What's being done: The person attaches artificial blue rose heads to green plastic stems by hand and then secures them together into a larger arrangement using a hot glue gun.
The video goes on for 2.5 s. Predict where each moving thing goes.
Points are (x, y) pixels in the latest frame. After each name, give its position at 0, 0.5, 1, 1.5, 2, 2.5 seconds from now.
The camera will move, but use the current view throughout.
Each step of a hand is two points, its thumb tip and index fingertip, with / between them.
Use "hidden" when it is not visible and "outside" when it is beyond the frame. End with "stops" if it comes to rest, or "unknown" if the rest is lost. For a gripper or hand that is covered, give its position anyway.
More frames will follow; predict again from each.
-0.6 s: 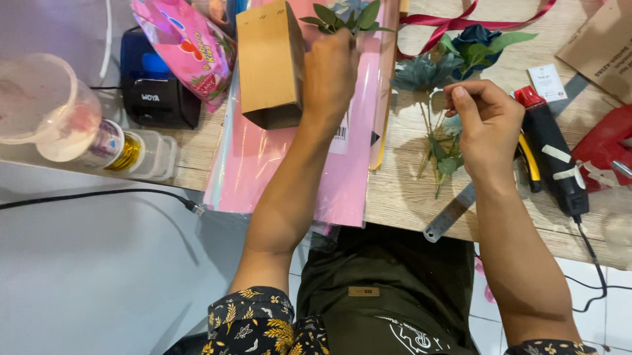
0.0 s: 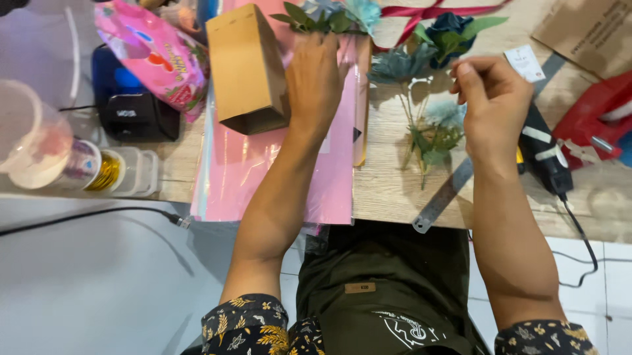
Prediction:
dusty teal artificial flower with stem: (401, 67) (420, 67) (454, 53) (509, 36) (507, 36) hidden
left hand: (350, 64)/(335, 49) (394, 76)/(398, 64) (417, 58)/(406, 25) (428, 93)/(416, 101) (429, 93)/(423, 112) (323, 51)/(325, 58)
right hand: (463, 63)/(456, 65) (438, 83)/(441, 82) (426, 87)/(424, 96) (464, 61)/(458, 66) (462, 60)/(455, 68) (457, 65)/(459, 74)

